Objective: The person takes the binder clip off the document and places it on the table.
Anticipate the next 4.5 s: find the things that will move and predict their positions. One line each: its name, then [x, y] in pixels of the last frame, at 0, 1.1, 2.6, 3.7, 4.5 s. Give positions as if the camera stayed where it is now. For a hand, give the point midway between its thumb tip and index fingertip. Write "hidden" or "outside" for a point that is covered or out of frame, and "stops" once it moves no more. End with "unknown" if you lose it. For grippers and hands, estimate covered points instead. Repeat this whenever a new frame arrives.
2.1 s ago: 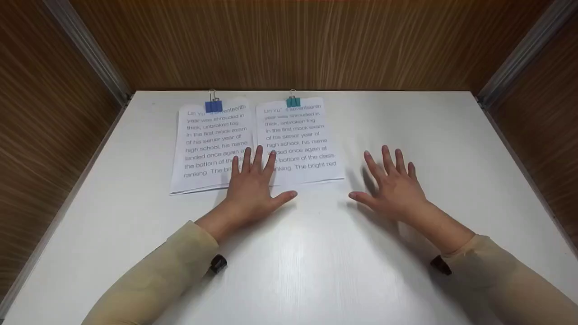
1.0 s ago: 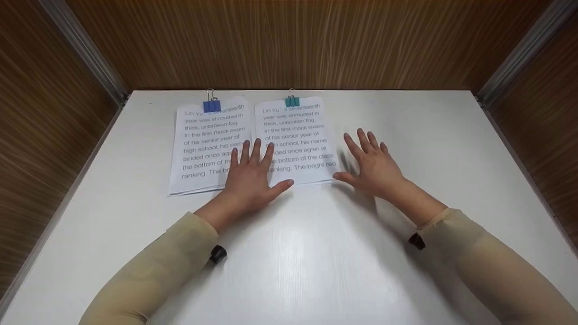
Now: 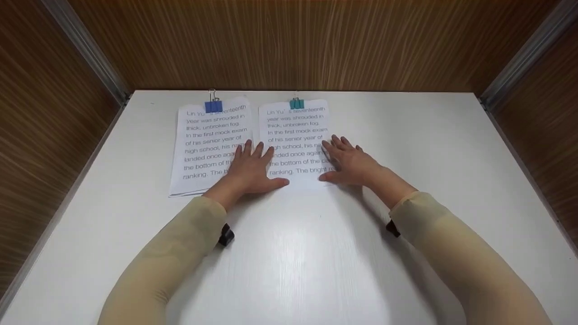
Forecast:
white printed paper stack: [299, 143] [304, 147] [320, 171] [326, 192] [326, 197]
teal binder clip: [296, 104] [305, 108] [321, 127] [327, 142] [326, 145]
left hand: [285, 161] [291, 168] [305, 193] [310, 217] [310, 207]
right hand: [327, 157] [333, 167] [350, 195] [358, 219] [359, 223]

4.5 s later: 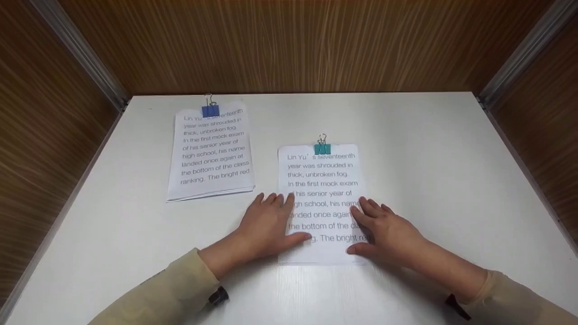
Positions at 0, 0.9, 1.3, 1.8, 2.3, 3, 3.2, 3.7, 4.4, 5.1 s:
teal binder clip: [322, 148] [322, 148] [322, 148] [322, 148] [323, 148] [322, 147] [323, 147] [327, 140] [328, 135] [332, 136]
left hand: [306, 211] [301, 152] [301, 152] [303, 146] [303, 150] [302, 155] [302, 155] [303, 150] stops

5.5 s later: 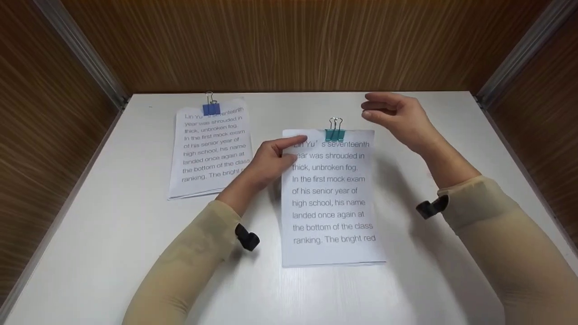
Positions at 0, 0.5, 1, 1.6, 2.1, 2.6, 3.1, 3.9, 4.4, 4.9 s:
teal binder clip: [335, 135] [338, 135] [342, 136] [344, 137] [343, 137] [350, 126] [389, 125] [425, 154] [426, 163] [423, 162]
right hand: [368, 105] [352, 109] [346, 117] [346, 121] [345, 123] [356, 110] [397, 108] [434, 141] [434, 149] [433, 150]

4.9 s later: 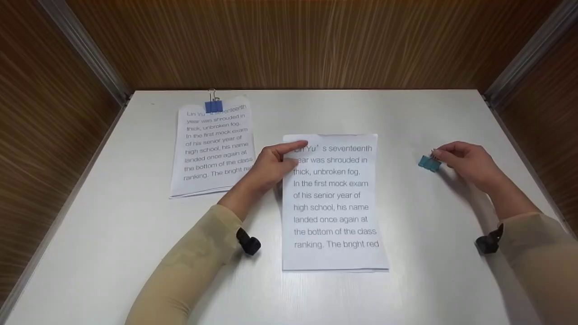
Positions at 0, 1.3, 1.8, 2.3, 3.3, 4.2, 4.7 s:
white printed paper stack: [332, 200] [333, 199] [333, 200] [333, 200] [333, 196] [343, 180] [351, 169]
left hand: [308, 150] [311, 154] [309, 154] [314, 190] [314, 216] [326, 199] [334, 186]
right hand: [439, 151] [423, 143] [386, 168] [365, 203] [367, 224] [377, 208] [384, 195]

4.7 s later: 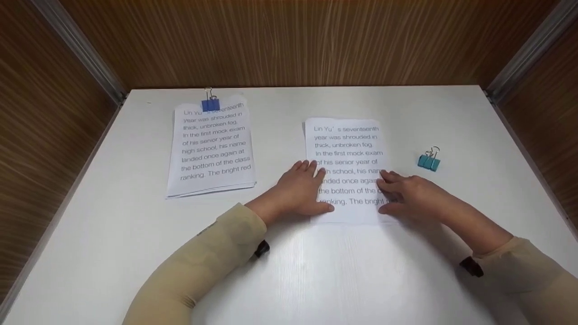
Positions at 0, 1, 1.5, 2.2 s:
white printed paper stack: [350, 168] [356, 153] [360, 153] [364, 152]
right hand: [384, 194] [388, 178] unknown

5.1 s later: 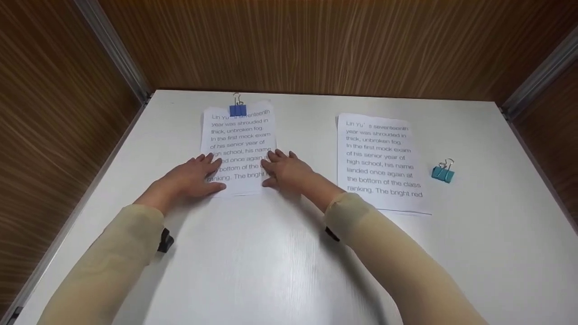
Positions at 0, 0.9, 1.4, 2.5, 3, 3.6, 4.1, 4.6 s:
printed paper stack with blue binder clip: [239, 148] [254, 155] [263, 162] [284, 183] [288, 189] stops
left hand: [228, 170] [243, 179] [251, 187] [270, 210] [274, 217] [274, 217] [270, 166] [266, 141]
right hand: [267, 171] [283, 178] [292, 187] [314, 214] [319, 221] stops

